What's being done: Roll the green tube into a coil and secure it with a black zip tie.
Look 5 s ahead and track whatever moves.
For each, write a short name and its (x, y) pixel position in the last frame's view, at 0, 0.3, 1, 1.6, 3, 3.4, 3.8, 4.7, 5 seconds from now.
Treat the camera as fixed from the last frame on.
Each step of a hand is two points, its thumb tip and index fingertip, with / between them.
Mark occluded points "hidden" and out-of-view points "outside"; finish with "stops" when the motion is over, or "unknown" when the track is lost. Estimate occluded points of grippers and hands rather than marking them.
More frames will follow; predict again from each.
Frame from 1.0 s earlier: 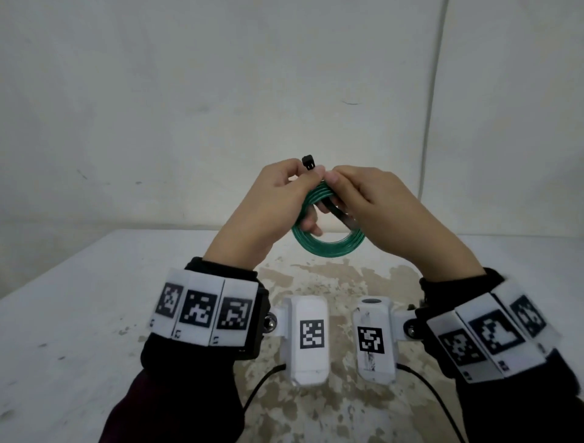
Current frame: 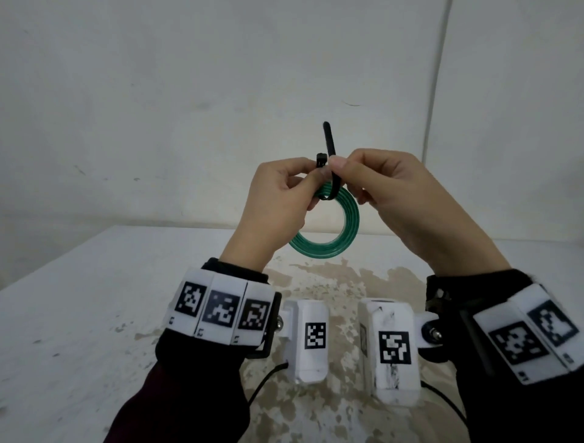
green tube coil: (323, 221) (322, 217) (316, 215) (319, 216) (335, 230) (331, 228) (341, 227) (345, 230) (343, 234)
black zip tie: (331, 172) (334, 177) (328, 178) (334, 177) (361, 169) (345, 171) (354, 162) (362, 159) (361, 161)
left hand: (324, 165)/(333, 182) (324, 163)/(337, 169) (317, 160)/(334, 166) (327, 162)/(345, 167) (349, 173)/(354, 189) (335, 169)/(338, 189) (343, 165)/(341, 187) (347, 166)/(351, 191) (362, 162)/(372, 195)
right hand: (331, 160)/(342, 193) (333, 160)/(345, 197) (328, 169)/(336, 196) (333, 163)/(331, 190) (356, 145)/(367, 163) (343, 163)/(340, 175) (348, 158)/(353, 167) (353, 152)/(363, 165) (354, 155)/(360, 168)

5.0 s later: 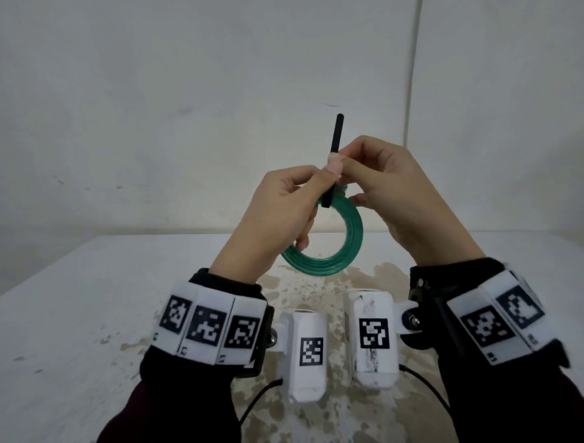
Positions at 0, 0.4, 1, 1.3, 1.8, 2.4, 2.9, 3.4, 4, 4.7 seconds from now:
green tube coil: (320, 234) (328, 231) (314, 227) (317, 221) (306, 233) (303, 226) (313, 230) (353, 223) outside outside
black zip tie: (334, 162) (349, 160) (339, 157) (345, 153) (336, 157) (330, 149) (346, 158) (364, 151) outside outside
left hand: (335, 162)/(346, 194) (346, 173)/(342, 208) (319, 186)/(329, 198) (322, 193)/(331, 186) (314, 177)/(326, 198) (306, 165)/(323, 188) (342, 182)/(345, 201) (363, 168)/(370, 180) (576, 282)/outside (541, 322)/(567, 336)
right hand: (328, 156)/(334, 168) (341, 152)/(346, 162) (327, 156)/(335, 156) (333, 152)/(341, 154) (325, 159)/(335, 159) (319, 156)/(329, 158) (338, 159)/(352, 167) (381, 226)/(379, 231) outside outside

